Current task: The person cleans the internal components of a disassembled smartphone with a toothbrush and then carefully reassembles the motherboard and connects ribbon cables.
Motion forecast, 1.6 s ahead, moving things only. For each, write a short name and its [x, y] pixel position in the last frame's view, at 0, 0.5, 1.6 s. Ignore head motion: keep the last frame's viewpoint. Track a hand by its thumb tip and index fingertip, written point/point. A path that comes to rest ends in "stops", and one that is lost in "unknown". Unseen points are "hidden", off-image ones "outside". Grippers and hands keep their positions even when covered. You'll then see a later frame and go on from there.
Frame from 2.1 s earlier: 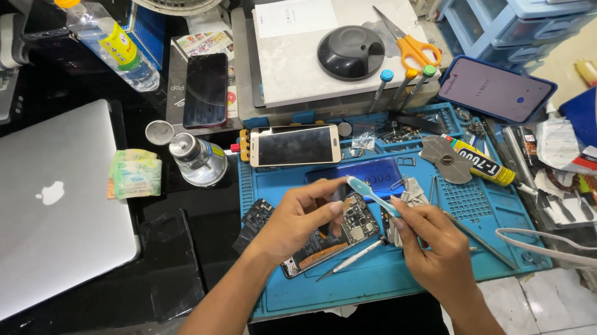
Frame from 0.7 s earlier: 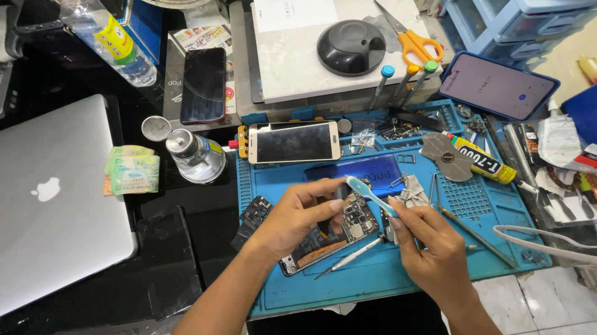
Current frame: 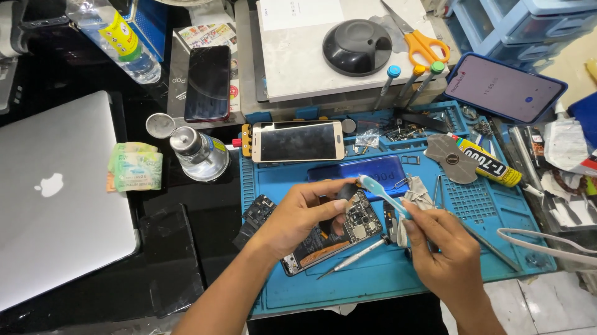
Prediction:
light blue toothbrush: [396, 205] [415, 246] [438, 211]
left hand: [347, 205]/[361, 182] [339, 195]/[350, 176] [342, 192]/[347, 176]
right hand: [407, 226]/[409, 202] [428, 271]/[421, 234] [542, 151]/[544, 145]

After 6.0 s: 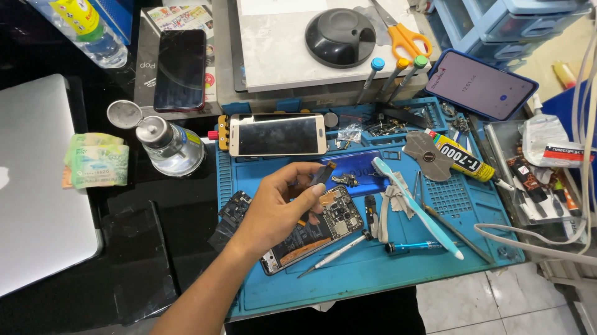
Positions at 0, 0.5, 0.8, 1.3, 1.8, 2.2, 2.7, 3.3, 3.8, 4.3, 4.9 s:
light blue toothbrush: [417, 207] [417, 207] [417, 207] [402, 191] [367, 205] [370, 204] [366, 204] [375, 196] [373, 183] [362, 190] [362, 191]
black ribbon flex cable: [317, 183] [318, 187] [320, 188] [310, 192] [311, 198] [308, 198] [304, 190] [301, 198] [326, 191] [276, 174] [275, 175]
left hand: [321, 190]/[325, 170] [322, 192]/[329, 178] [327, 193]/[332, 187] [326, 192]/[332, 184] [328, 193]/[336, 186] [327, 194]/[335, 190] [319, 187]/[328, 180] [312, 180]/[319, 169] [306, 175]/[308, 166] [301, 170]/[323, 166] [296, 169]/[316, 182]

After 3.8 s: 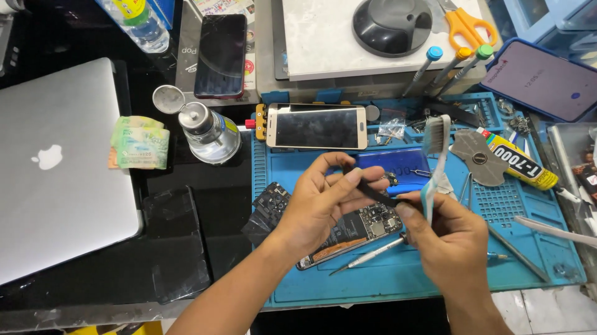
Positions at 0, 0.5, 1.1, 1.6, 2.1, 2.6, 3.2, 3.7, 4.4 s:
light blue toothbrush: [431, 186] [421, 193] [418, 195] [410, 206] [433, 199] [422, 211] [407, 208] [409, 176] [413, 175]
black ribbon flex cable: [371, 191] [319, 169] [319, 171] [323, 171] [327, 170] [332, 175] [325, 171] [318, 165] [321, 164]
left hand: [354, 172]/[354, 162] [347, 166]/[369, 163] [343, 165]/[362, 180] [356, 172]/[368, 179] [356, 172]/[366, 179] [358, 176]/[369, 181] [357, 173]/[368, 186] [350, 168]/[361, 169] [350, 166]/[360, 163]
right hand: [403, 209]/[401, 200] [419, 219]/[428, 192] [421, 217]/[426, 199] [425, 221]/[420, 200] [440, 221]/[437, 202] [438, 220]/[429, 207] [432, 217]/[421, 202] [429, 183]/[415, 171] [424, 181]/[413, 168]

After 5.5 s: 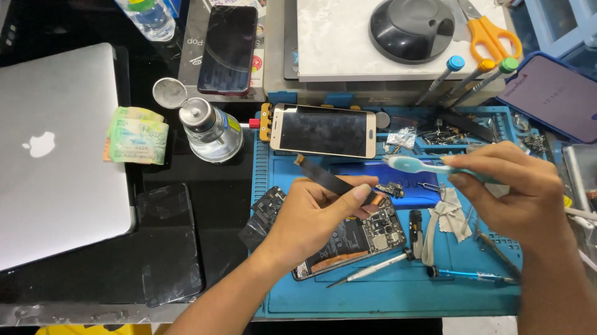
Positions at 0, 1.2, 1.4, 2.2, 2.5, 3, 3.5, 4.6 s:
light blue toothbrush: [450, 170] [453, 174] [454, 181] [424, 201] [421, 185] [436, 178] [444, 175] [415, 180]
black ribbon flex cable: [334, 182] [342, 195] [340, 194] [325, 178] [322, 175] [324, 179] [320, 170] [321, 171]
left hand: [366, 190]/[378, 185] [374, 203]/[389, 204] [370, 197]/[385, 195] [356, 180]/[366, 192] [354, 178]/[363, 188] [354, 180]/[364, 183] [349, 175]/[357, 167] [351, 179]/[358, 171]
right hand: [454, 180]/[453, 160] [458, 185]/[458, 162] [460, 191]/[458, 167] [428, 197]/[424, 183] [432, 192]/[429, 178] [442, 186]/[445, 170] [442, 184]/[447, 165] [423, 192]/[415, 176]

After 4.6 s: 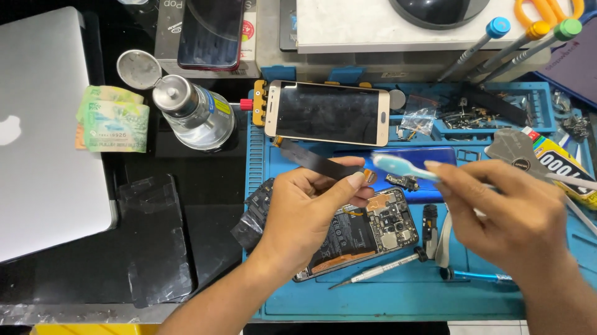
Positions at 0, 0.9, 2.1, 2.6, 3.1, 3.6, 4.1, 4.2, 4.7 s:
light blue toothbrush: [435, 176] [424, 188] [438, 183] [435, 187] [427, 194] [424, 199] [429, 200] [438, 183] [434, 184]
left hand: [359, 178]/[368, 166] [363, 181]/[372, 175] [360, 177]/[367, 163] [363, 184]/[369, 162] [365, 186]/[370, 162] [368, 188]/[375, 164] [372, 190]/[379, 165] [370, 187]/[376, 163] [364, 186]/[369, 163]
right hand: [444, 189]/[435, 172] [441, 191]/[426, 175] [447, 187]/[435, 182] [450, 186]/[434, 183] [447, 185]/[431, 184] [446, 192]/[429, 190] [447, 191]/[430, 193] [454, 185]/[437, 185] [454, 186]/[439, 186]

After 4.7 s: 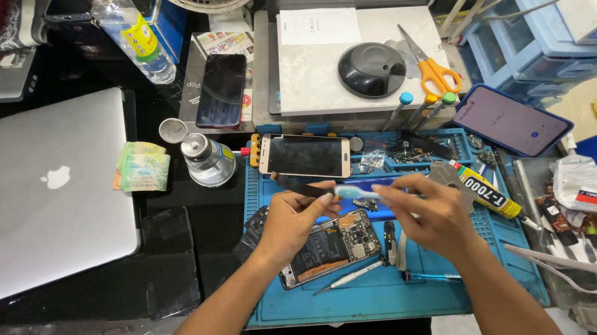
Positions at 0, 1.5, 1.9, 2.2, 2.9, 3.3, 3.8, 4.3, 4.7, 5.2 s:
light blue toothbrush: [378, 195] [393, 219] [397, 217] [397, 217] [399, 217] [403, 185] [405, 184] [402, 181] [399, 174] [396, 172]
black ribbon flex cable: [303, 188] [336, 206] [347, 203] [348, 206] [349, 208] [326, 187] [328, 196] [337, 203] [316, 194] [315, 191]
left hand: [330, 198]/[334, 184] [356, 219]/[352, 211] [334, 199]/[330, 196] [335, 206]/[329, 202] [337, 208]/[331, 204] [317, 189]/[314, 186] [323, 192]/[323, 176] [333, 204]/[335, 182] [312, 196]/[322, 179] [311, 194]/[324, 183]
right hand: [392, 195]/[380, 196] [364, 229]/[360, 211] [374, 223]/[369, 218] [375, 224]/[370, 219] [377, 227]/[372, 219] [391, 196]/[385, 173] [401, 190]/[400, 168] [398, 188]/[400, 169] [399, 183]/[397, 161] [398, 182]/[392, 160]

